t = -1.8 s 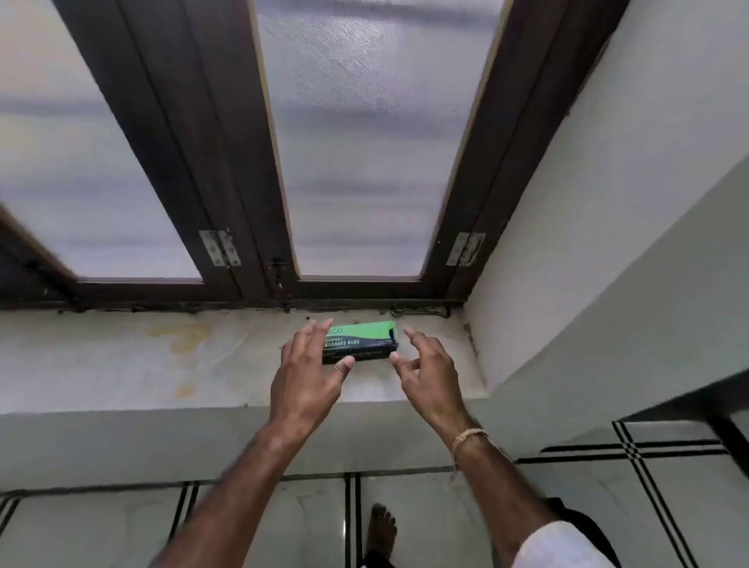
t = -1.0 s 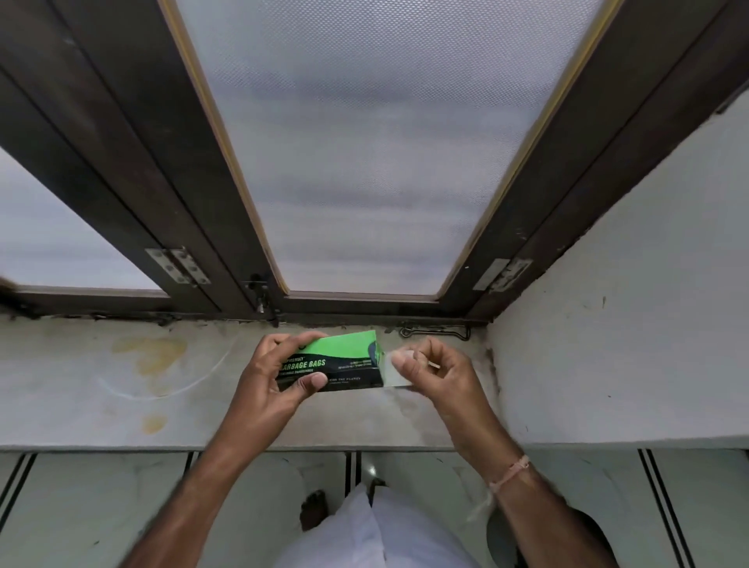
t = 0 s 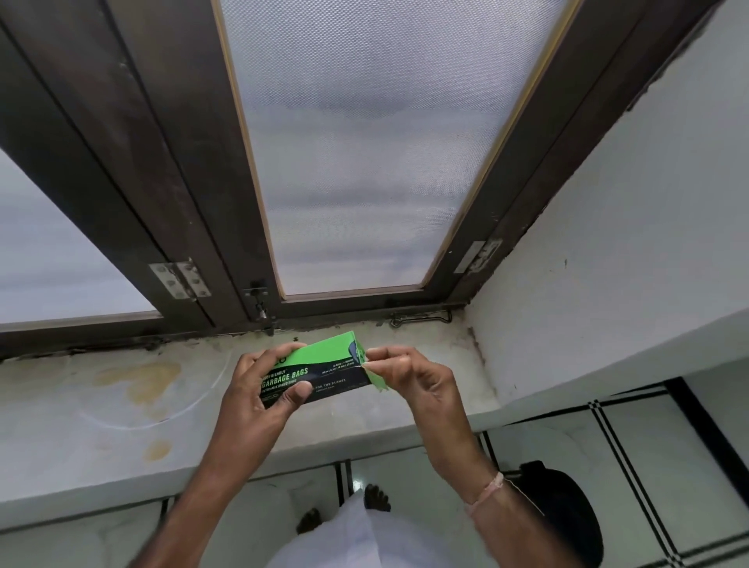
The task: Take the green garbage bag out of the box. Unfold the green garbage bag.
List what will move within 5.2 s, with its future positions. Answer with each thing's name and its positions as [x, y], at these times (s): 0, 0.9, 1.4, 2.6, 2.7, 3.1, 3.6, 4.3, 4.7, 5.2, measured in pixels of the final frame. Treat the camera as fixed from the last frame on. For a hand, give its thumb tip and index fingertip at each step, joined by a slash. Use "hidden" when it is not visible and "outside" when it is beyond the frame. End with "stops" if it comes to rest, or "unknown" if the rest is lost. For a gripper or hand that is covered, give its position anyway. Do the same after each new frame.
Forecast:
green and black garbage bag box: [312, 369] [339, 340] [336, 360] stops
roll of green garbage bags: hidden hidden [412, 373] [413, 369] [428, 383] [403, 407] [422, 435] [400, 450] [373, 454] [349, 458]
green garbage bag: hidden hidden hidden hidden hidden [442, 390] [471, 415] [447, 421] [431, 424] [403, 428]
left hand: [309, 384]/[303, 347] [342, 362]/[347, 311] [338, 379]/[339, 336] [409, 347]/[411, 344] [419, 356]/[426, 354] [411, 366]/[416, 365] [430, 385]/[430, 384] [403, 400]/[412, 392] [378, 402]/[392, 392] [352, 404]/[373, 394]
right hand: [387, 364]/[368, 367] [380, 365]/[377, 340] [393, 378]/[401, 364] [427, 378]/[426, 354] [435, 367]/[429, 361] [455, 359]/[461, 359] [470, 352]/[463, 368] [460, 353]/[432, 367] [434, 376]/[427, 378] [414, 382]/[403, 384]

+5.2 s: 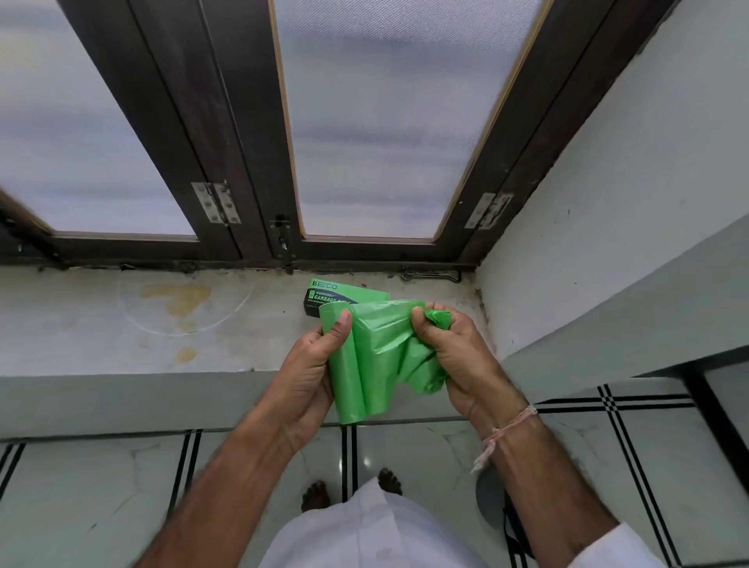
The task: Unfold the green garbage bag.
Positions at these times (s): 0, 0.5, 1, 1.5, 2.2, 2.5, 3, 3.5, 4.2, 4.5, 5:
roll of green garbage bags: [344, 365] [325, 373] [321, 378] [323, 377] [343, 375] [348, 373] [362, 380] [376, 384] [402, 380] [408, 375] [397, 363]
green garbage bag: [396, 349] [379, 360] [370, 368] [379, 368] [392, 364] [395, 367] [407, 368] [415, 371] [428, 366] [431, 356] [438, 358]
left hand: [351, 315]/[372, 319] [334, 320]/[359, 325] [330, 326]/[358, 330] [333, 327]/[361, 332] [351, 326]/[376, 331] [336, 315]/[375, 326] [361, 323]/[385, 333] [379, 323]/[399, 334] [397, 317]/[422, 328] [392, 312]/[412, 324] [391, 303]/[402, 315]
right hand: [411, 311]/[400, 314] [387, 318]/[381, 326] [369, 324]/[366, 324] [392, 310]/[378, 320] [397, 308]/[382, 320] [394, 322]/[394, 329] [394, 328]/[396, 326] [403, 328]/[404, 327] [404, 324]/[410, 323] [414, 318]/[419, 320] [414, 327]/[414, 329]

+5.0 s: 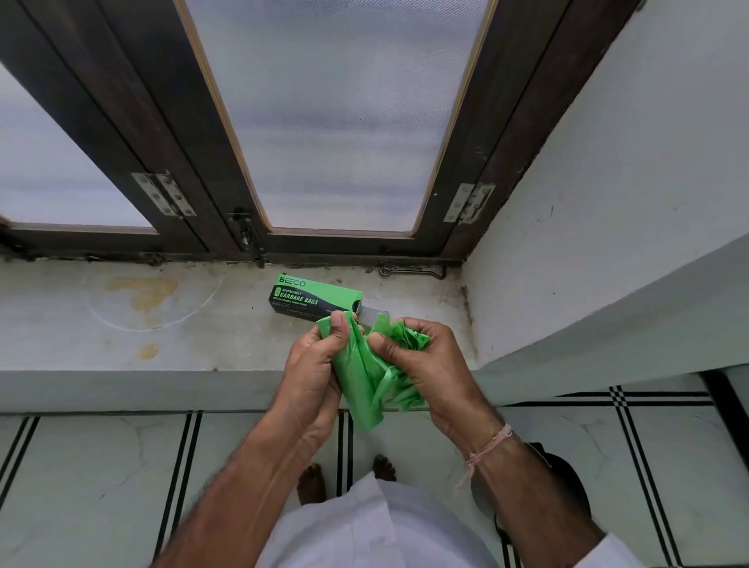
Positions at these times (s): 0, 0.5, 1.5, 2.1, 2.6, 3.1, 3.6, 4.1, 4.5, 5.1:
green and black garbage bag box: [315, 299] [315, 299] [315, 299] [315, 299] [326, 304] [318, 295] [338, 316] [338, 338] [328, 336] [330, 338]
roll of green garbage bags: [353, 375] [354, 368] [341, 373] [350, 357] [414, 323] [415, 315] [400, 321] hidden hidden hidden
green garbage bag: [397, 371] [401, 370] [404, 385] [429, 386] [449, 387] [457, 372] [421, 369] [405, 378] [403, 369] [402, 380]
left hand: [346, 310]/[365, 320] [327, 304]/[344, 314] [317, 308]/[332, 317] [307, 300]/[322, 310] [338, 327]/[317, 270] [317, 315]/[309, 273] [334, 339]/[330, 295] [339, 357]/[325, 313] [334, 356]/[314, 314] [334, 360]/[314, 316]
right hand: [371, 337]/[373, 339] [396, 321]/[387, 340] [395, 335]/[384, 356] [342, 395]/[356, 336] [430, 328]/[428, 318] [428, 320]/[427, 306] [393, 322]/[392, 306] [382, 318]/[378, 320] [376, 338]/[379, 315] [385, 335]/[386, 313]

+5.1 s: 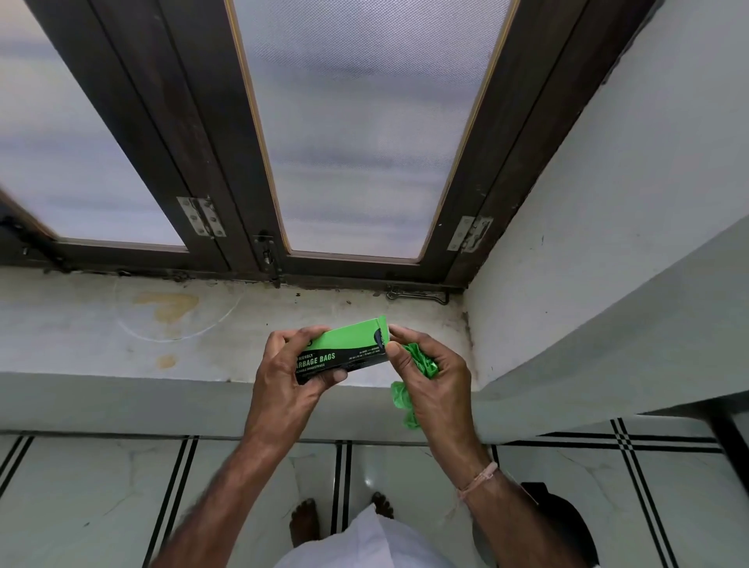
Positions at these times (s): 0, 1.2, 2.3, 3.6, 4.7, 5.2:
green and black garbage bag box: [342, 349] [345, 331] stops
green garbage bag: [407, 389] [396, 379] outside outside outside outside
left hand: [344, 371]/[327, 328] [345, 346]/[336, 310] outside/[575, 534] outside outside outside
right hand: [393, 346]/[394, 328] [383, 334]/[385, 341] outside outside outside outside

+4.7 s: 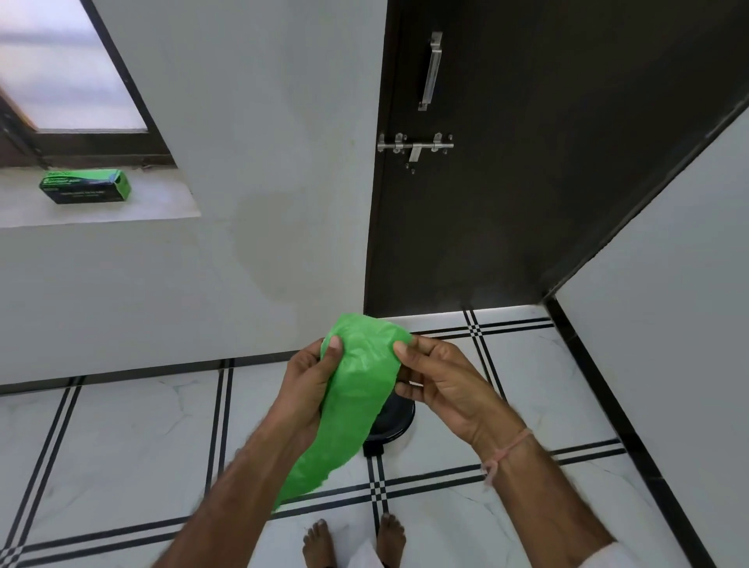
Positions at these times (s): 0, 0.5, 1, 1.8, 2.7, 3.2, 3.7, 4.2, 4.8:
green garbage bag: [353, 392] [389, 411] [378, 394] [390, 424] [355, 415] [369, 409] [356, 404] [355, 394] [336, 378]
left hand: [340, 338]/[358, 344] [363, 332]/[373, 348] [318, 339]/[341, 343] [356, 362]/[367, 372] [339, 370]/[350, 378] [312, 368]/[312, 346] [335, 347]/[358, 364] [271, 348]/[315, 367] [257, 351]/[284, 354]
right hand: [395, 346]/[381, 346] [362, 354]/[374, 360] [415, 325]/[396, 329] [407, 297]/[403, 319] [395, 341]/[381, 345] [396, 333]/[382, 342] [369, 353]/[388, 356] [427, 348]/[397, 361] [428, 347]/[413, 347]

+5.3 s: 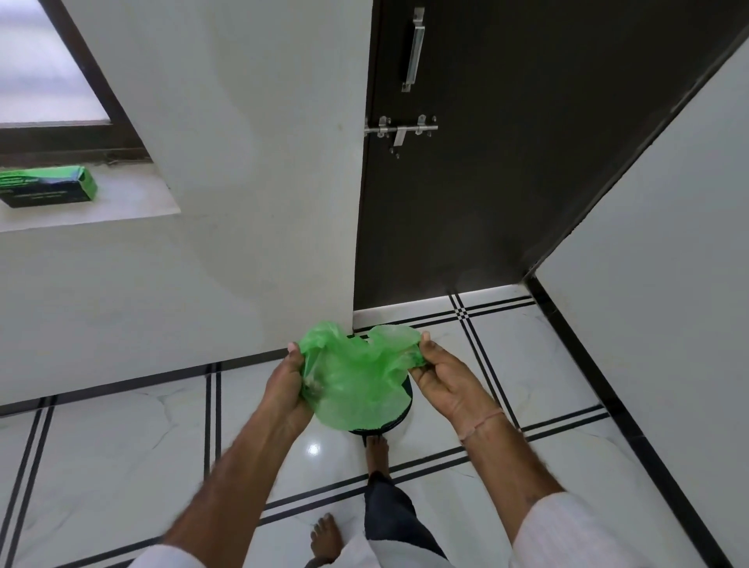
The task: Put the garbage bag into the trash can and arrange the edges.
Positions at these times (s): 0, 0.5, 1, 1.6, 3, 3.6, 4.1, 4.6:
green garbage bag: [359, 375] [376, 360] [375, 377] [370, 386] [372, 383] [368, 383] [368, 376] [367, 386]
left hand: [295, 345]/[324, 351] [315, 343]/[339, 352] [339, 364]/[355, 370] [341, 372]/[355, 377] [326, 370]/[333, 378] [332, 371]/[337, 366] [327, 372]/[332, 376] [328, 390]/[331, 384]
right hand: [418, 339]/[406, 337] [445, 329]/[436, 326] [419, 350]/[415, 351] [410, 368]/[407, 372] [422, 377]/[420, 369] [405, 372]/[400, 367] [404, 368]/[398, 364] [408, 381]/[404, 382]

